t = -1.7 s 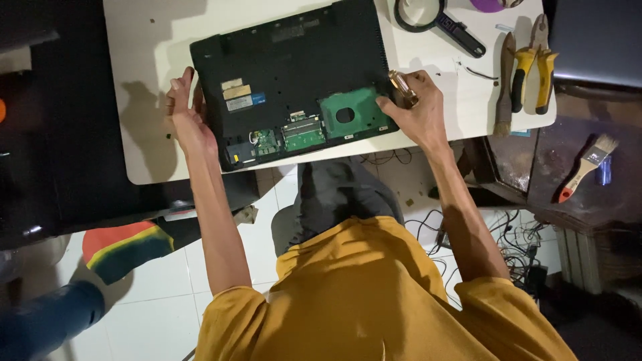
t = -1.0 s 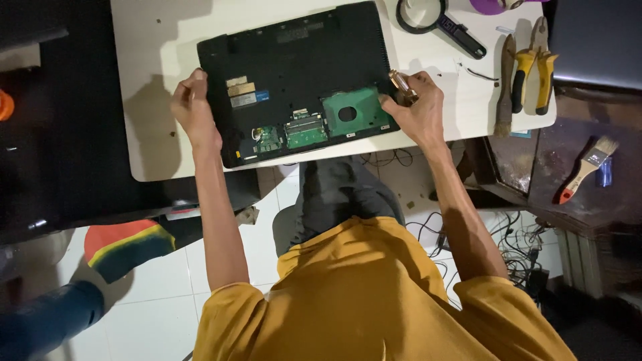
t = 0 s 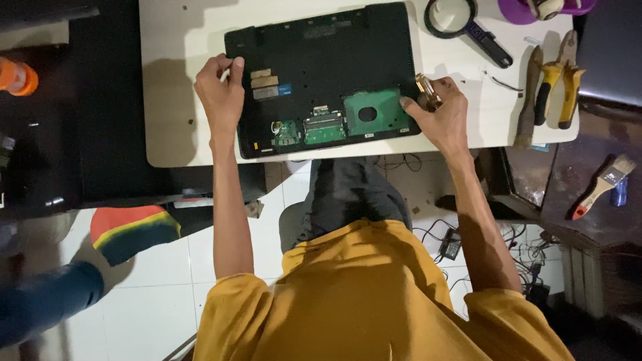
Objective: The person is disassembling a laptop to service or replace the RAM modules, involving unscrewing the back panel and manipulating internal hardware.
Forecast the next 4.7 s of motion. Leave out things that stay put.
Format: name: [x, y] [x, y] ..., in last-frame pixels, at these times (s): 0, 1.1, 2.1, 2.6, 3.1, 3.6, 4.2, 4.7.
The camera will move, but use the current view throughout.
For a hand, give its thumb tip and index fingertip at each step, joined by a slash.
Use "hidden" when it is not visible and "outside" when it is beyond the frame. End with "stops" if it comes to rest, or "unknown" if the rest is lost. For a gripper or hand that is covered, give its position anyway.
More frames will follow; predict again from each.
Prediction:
amber-handled screwdriver: [427, 91] [465, 160] [422, 100] [422, 96] [429, 110] [482, 91] [435, 98] [359, 148]
left hand: [241, 63]/[236, 66] [427, 79]/[429, 76] [245, 95]/[234, 83] [249, 92]/[237, 76] [250, 96]/[240, 81] [246, 96]/[239, 83] [247, 101]/[238, 88] [335, 148]/[338, 147]
right hand: [405, 102]/[415, 89] [451, 153]/[456, 149] [405, 101]/[417, 95] [404, 97]/[418, 90] [408, 111]/[422, 110] [469, 100]/[475, 86] [422, 95]/[422, 87] [339, 145]/[336, 140]

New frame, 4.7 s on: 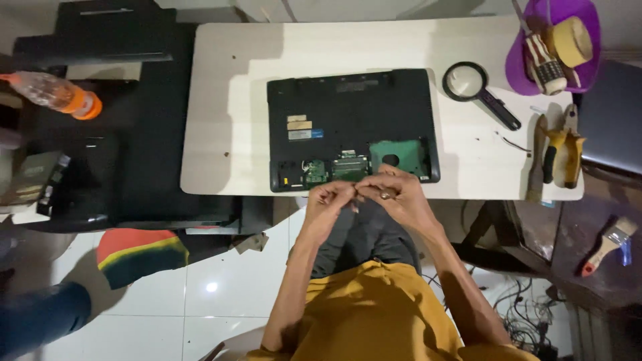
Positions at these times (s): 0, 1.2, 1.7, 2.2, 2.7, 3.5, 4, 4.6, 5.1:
amber-handled screwdriver: [379, 192] [419, 169] [403, 140] [334, 82] [327, 84] [328, 89] [325, 90] [329, 93] [329, 99]
left hand: [354, 190]/[357, 189] [363, 179]/[367, 176] [353, 159]/[355, 159] [324, 119]/[325, 115] [326, 119]/[327, 116] [326, 120]/[329, 111] [325, 120]/[327, 111] [326, 114]/[331, 105] [324, 118]/[331, 111]
right hand: [361, 187]/[359, 183] [416, 165]/[406, 163] [381, 142]/[385, 133] [325, 97]/[330, 75] [318, 99]/[325, 80] [322, 103]/[323, 78] [319, 105]/[321, 79] [319, 106]/[320, 82] [319, 113]/[321, 93]

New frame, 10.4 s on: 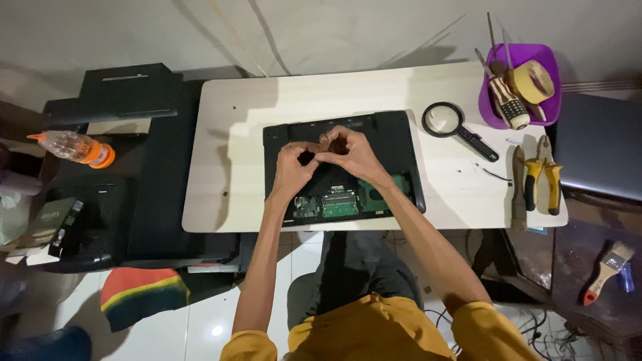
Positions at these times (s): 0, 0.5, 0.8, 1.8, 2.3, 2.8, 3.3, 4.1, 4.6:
left hand: [322, 152]/[318, 156] [319, 150]/[310, 161] [314, 154]/[308, 157] [316, 152]/[313, 149] [318, 155]/[317, 155] [300, 144]/[306, 131] [267, 136]/[269, 129] [308, 152]/[313, 136] [230, 158]/[227, 148]
right hand: [318, 154]/[326, 147] [319, 154]/[324, 147] [319, 150]/[317, 146] [317, 155]/[319, 147] [316, 155]/[320, 144] [314, 147]/[315, 142] [309, 150]/[320, 141] [314, 147]/[301, 112] [319, 144]/[301, 117]

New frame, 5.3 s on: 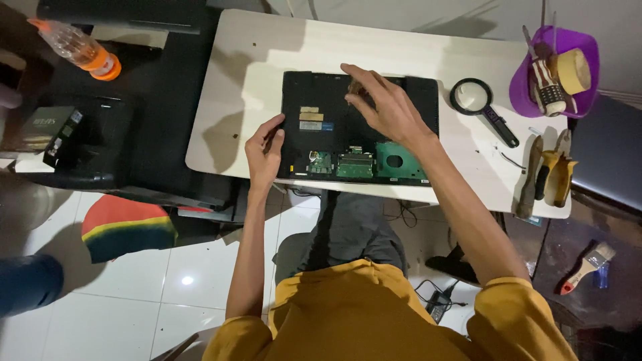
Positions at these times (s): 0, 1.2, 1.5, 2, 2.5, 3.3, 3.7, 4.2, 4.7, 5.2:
amber-handled screwdriver: [354, 91] [360, 91] [359, 93] [357, 96] [350, 105] [351, 104] [350, 105] [351, 105] [354, 104] [359, 102]
left hand: [280, 135]/[283, 118] [309, 130]/[312, 123] [309, 129]/[313, 124] [313, 124]/[311, 118] [347, 124]/[345, 120] [348, 123]/[347, 118] [347, 123]/[345, 121] [346, 124]/[346, 120] [284, 91]/[295, 76] [260, 103]/[261, 94]
right hand: [351, 100]/[343, 66] [356, 102]/[353, 66] [354, 104]/[350, 68] [353, 106]/[347, 75] [345, 111]/[337, 85] [348, 108]/[336, 81] [346, 112]/[340, 84] [351, 110]/[342, 86] [349, 110]/[344, 87] [355, 107]/[348, 84]

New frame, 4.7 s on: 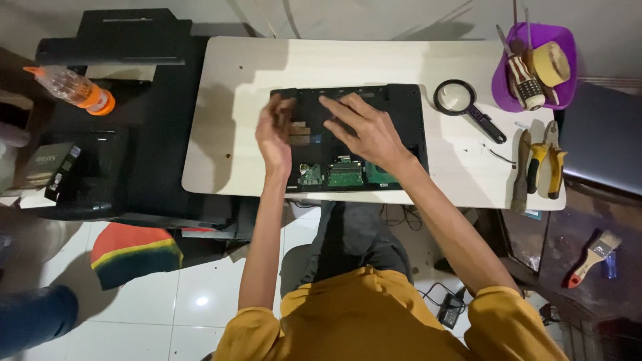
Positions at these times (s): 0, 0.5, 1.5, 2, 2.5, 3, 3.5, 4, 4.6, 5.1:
left hand: [266, 109]/[275, 94] [244, 123]/[246, 113] [328, 133]/[331, 127] stops

